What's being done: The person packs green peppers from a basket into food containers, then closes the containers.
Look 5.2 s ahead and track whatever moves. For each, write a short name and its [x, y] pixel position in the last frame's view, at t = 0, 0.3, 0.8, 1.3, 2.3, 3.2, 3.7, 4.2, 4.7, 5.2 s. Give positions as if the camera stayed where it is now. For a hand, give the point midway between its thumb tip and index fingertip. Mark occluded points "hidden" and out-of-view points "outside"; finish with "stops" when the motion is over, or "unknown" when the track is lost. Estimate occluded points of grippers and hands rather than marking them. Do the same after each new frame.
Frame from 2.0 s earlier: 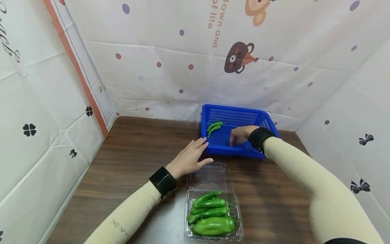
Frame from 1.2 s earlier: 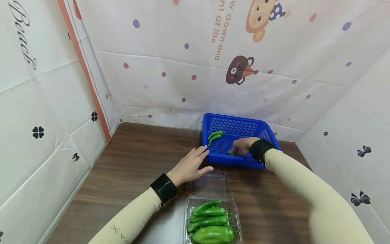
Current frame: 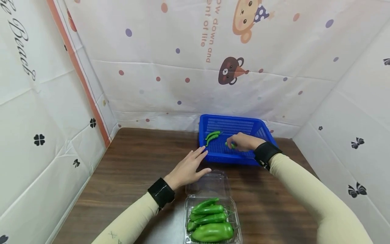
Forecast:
small green pepper: [231, 145] [231, 143] [230, 149] [225, 162] [216, 186] [219, 199] [223, 206] [224, 207] [225, 212] [225, 212]
left hand: [210, 162] [212, 165] [211, 170] [207, 183] [201, 213] [199, 221] unknown
right hand: [235, 149] [234, 149] [233, 155] [228, 165] [219, 191] [221, 201] [222, 207] [221, 207] [223, 203] [220, 186]

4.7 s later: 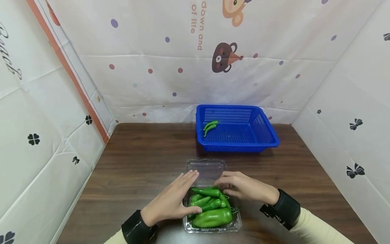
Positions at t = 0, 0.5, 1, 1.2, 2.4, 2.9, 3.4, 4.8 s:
left hand: [201, 193] [205, 164] [207, 152] [208, 150] unknown
right hand: [220, 192] [217, 176] [212, 155] [210, 150] [209, 129] [214, 123] [212, 126] [211, 131]

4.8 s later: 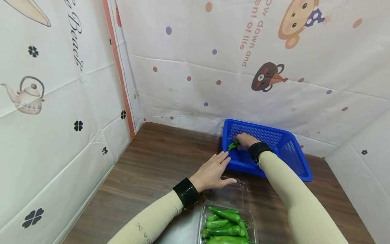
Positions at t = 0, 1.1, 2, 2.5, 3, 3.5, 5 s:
pair of slender green peppers: [234, 145] [239, 144] [252, 152] [255, 166] [256, 188] [253, 213] [244, 222]
left hand: [235, 171] [235, 171] [235, 173] [228, 184] [221, 201] unknown
right hand: [238, 147] [243, 146] [249, 153] [249, 166] [247, 186] [241, 206] [223, 225]

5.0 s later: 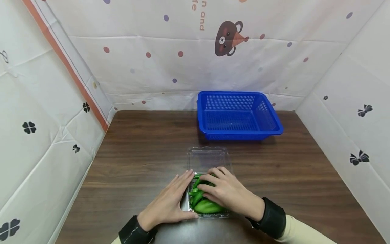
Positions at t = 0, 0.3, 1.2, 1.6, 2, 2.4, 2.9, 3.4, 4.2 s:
pair of slender green peppers: [200, 184] [199, 183] [215, 181] stops
clear plastic clamshell container: [212, 193] [212, 193] [212, 193] [214, 193] [213, 194] [213, 196] [212, 189] [212, 178] [208, 179]
right hand: [202, 194] [203, 195] [236, 164] [236, 164] [235, 165] [235, 168] [239, 161] [241, 156] [236, 177]

